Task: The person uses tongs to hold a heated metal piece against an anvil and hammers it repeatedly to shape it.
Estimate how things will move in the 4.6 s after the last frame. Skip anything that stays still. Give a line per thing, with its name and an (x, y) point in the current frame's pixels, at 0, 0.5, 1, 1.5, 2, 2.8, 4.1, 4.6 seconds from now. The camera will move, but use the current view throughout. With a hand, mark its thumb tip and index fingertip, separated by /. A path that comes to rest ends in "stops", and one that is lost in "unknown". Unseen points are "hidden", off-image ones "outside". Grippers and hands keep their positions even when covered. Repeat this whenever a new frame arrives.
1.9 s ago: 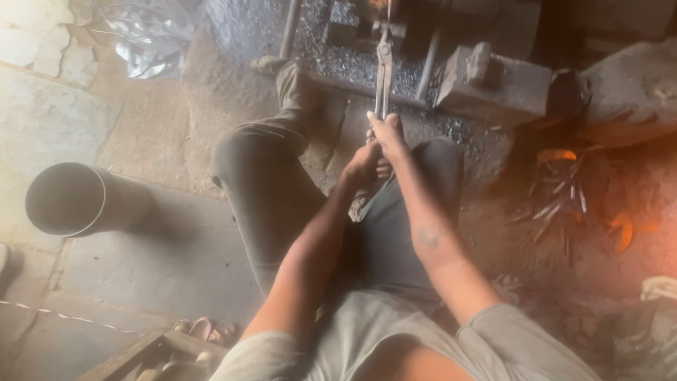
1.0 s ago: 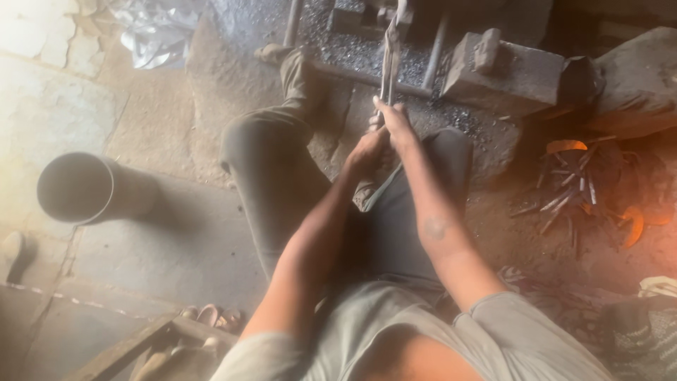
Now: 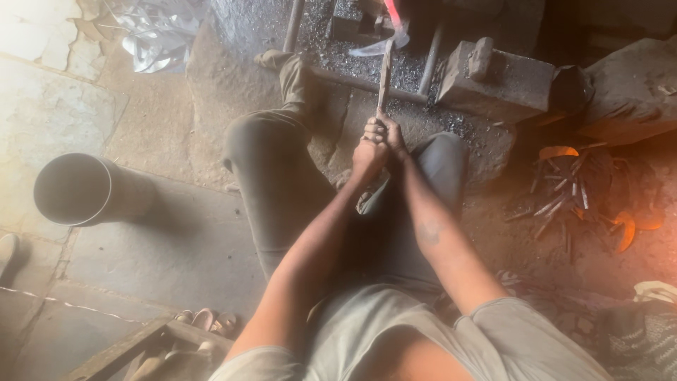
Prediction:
long metal tongs: (383, 93) (388, 94) (385, 92) (383, 94) (379, 69) (383, 40) (374, 80) (369, 99)
curved metal blade with red-hot tang: (398, 36) (394, 25) (400, 33) (388, 23) (383, 9) outside (361, 18) (350, 37)
left hand: (380, 144)/(380, 146) (386, 140)/(383, 156) (381, 142)/(378, 145) (391, 136)/(383, 155) (386, 123)/(383, 132) (386, 89)/(386, 100) (385, 134)/(380, 141) (397, 164)/(388, 165)
right hand: (379, 107)/(377, 122) (374, 115)/(376, 125) (383, 106)/(384, 121) (370, 104)/(377, 121) (369, 83)/(371, 94) (379, 65)/(379, 76) (370, 103)/(371, 114) (370, 128)/(373, 138)

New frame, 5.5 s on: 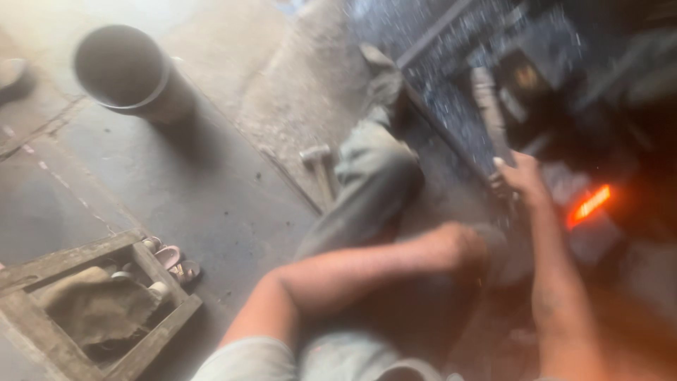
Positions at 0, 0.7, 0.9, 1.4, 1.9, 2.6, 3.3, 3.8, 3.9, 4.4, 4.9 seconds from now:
long metal tongs: (497, 132) (519, 257) (521, 274) (508, 275) (528, 274) (519, 124) (512, 93) (512, 95) (511, 97) (505, 118) (500, 136)
curved metal blade with red-hot tang: (577, 218) (571, 227) (570, 229) (567, 233) (616, 236) (606, 88) (597, 52) (597, 54) (594, 56) (584, 80) (576, 101)
left hand: (428, 230)/(413, 223) (451, 230)/(433, 219) (462, 244)/(452, 233) (452, 250)/(438, 233) (468, 268)/(453, 251) (492, 158)/(471, 160) (473, 138)/(465, 144) (480, 137)/(469, 140) (477, 139)/(465, 143) (468, 166)/(460, 164) (463, 180)/(455, 181)
right hand: (493, 160)/(490, 156) (505, 267)/(503, 268) (506, 285)/(505, 283) (492, 285)/(486, 289) (516, 274)/(506, 285) (518, 125)/(505, 140) (506, 104)/(492, 115) (501, 107)/(488, 118) (500, 111)/(488, 122) (499, 132)/(485, 142) (497, 145)/(484, 156)

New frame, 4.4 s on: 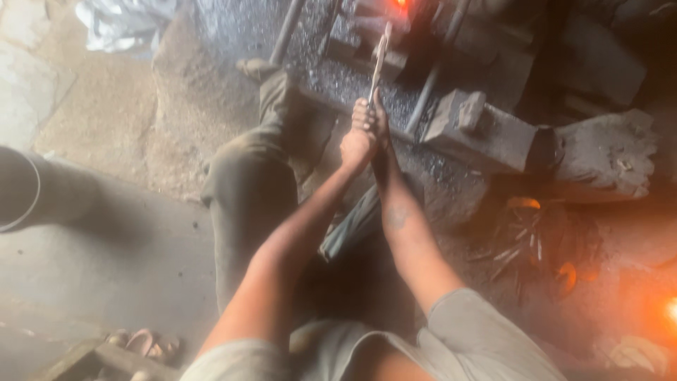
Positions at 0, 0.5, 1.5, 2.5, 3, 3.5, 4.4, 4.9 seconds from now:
long metal tongs: (376, 76) (378, 95) (374, 113) (372, 104) (369, 92) (372, 95) (375, 87) (372, 95)
curved metal blade with red-hot tang: (400, 19) (402, 40) (393, 35) (398, 32) (397, 40) (401, 45) (403, 34) (402, 42)
left hand: (368, 134)/(363, 135) (370, 149)/(366, 152) (367, 149)/(370, 171) (367, 152)/(368, 161) (353, 149)/(352, 158) (358, 149)/(348, 152) (358, 141)/(353, 147) (354, 145)/(351, 156)
right hand: (376, 91)/(367, 107) (379, 105)/(371, 121) (361, 127)/(361, 145) (359, 115)/(359, 133) (366, 108)/(356, 116) (368, 108)/(362, 125) (370, 104)/(361, 116) (361, 109)/(358, 122)

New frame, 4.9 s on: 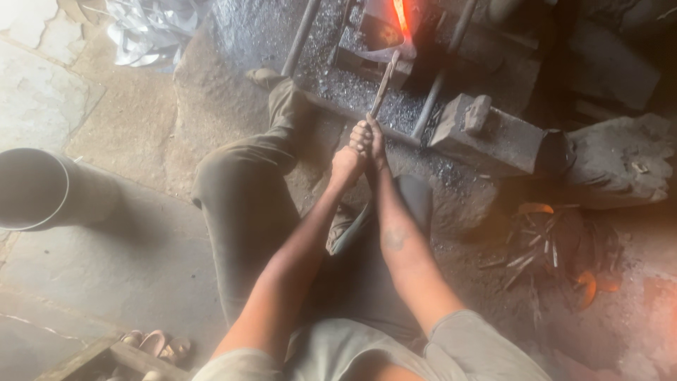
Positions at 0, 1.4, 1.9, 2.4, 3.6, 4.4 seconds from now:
curved metal blade with red-hot tang: (407, 47) (392, 35) (404, 41) (396, 29) (393, 29) (400, 22)
left hand: (361, 149)/(359, 159) (371, 156)/(377, 177) (374, 145)/(368, 147) (374, 148)/(377, 169) (368, 149)/(366, 170) (364, 150)/(364, 168)
right hand: (367, 114)/(364, 126) (361, 126)/(367, 139) (387, 107)/(376, 117) (367, 118)/(371, 131) stops

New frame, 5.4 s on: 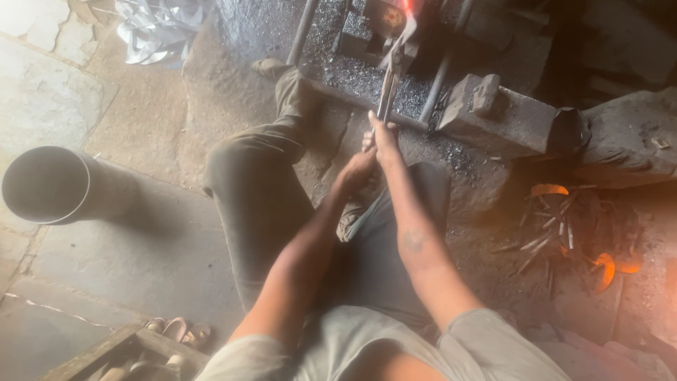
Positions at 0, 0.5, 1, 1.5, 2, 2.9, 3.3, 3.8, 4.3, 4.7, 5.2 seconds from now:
long metal tongs: (386, 97) (386, 110) (383, 107) (391, 117) (388, 106) (389, 113) (392, 120) (388, 113) (390, 110) (390, 108) (388, 104)
curved metal blade with red-hot tang: (409, 23) (408, 49) (411, 39) (409, 41) (413, 50) (411, 64) (405, 51) (410, 53) (412, 51) (405, 37) (411, 54)
left hand: (376, 146)/(379, 166) (377, 157)/(375, 170) (373, 153)/(374, 171) (383, 162)/(381, 184) (377, 160)/(373, 167) (377, 168)/(377, 176) (385, 159)/(383, 179) (384, 155)/(385, 170) (381, 160)/(382, 172) (382, 150)/(379, 172) (376, 161)/(372, 166)
right hand: (371, 112)/(373, 125) (372, 126)/(368, 137) (372, 118)/(368, 129) (375, 135)/(375, 147) (381, 122)/(379, 136) (383, 126)/(379, 139) (376, 134)/(380, 143) (378, 127)/(375, 136) (378, 127)/(377, 137) (374, 126)/(378, 135) (383, 122)/(375, 131)

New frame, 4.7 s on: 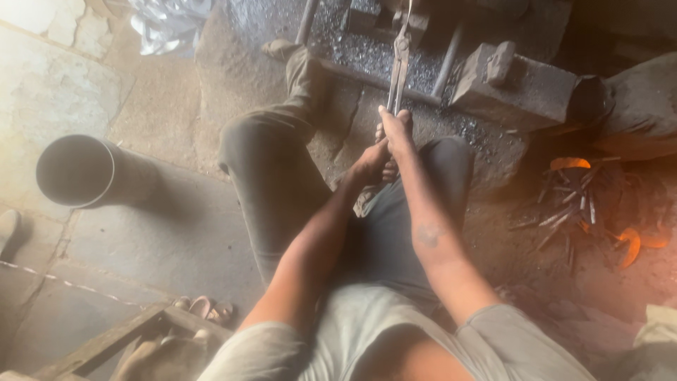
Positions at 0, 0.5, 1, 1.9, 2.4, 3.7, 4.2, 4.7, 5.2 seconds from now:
long metal tongs: (396, 89) (395, 86) (400, 95) (405, 97) (403, 95) (397, 96) (400, 101) (397, 103) (395, 93)
curved metal blade with red-hot tang: (408, 14) (416, 32) (411, 21) (421, 33) (422, 39) (399, 49) (405, 49) (412, 48) (386, 53)
left hand: (389, 133)/(387, 155) (384, 145)/(381, 151) (394, 138)/(392, 161) (397, 141)/(393, 161) (394, 143)/(397, 159) (388, 145)/(386, 152) (396, 142)/(391, 165) (393, 148)/(395, 163) (389, 146)/(391, 163)
right hand: (381, 109)/(385, 118) (391, 105)/(382, 114) (384, 115)/(390, 123) (388, 113)/(391, 122) (391, 111)/(391, 122) (395, 107)/(389, 114) (386, 116)/(391, 125) (386, 115)/(387, 127) (390, 107)/(391, 121)

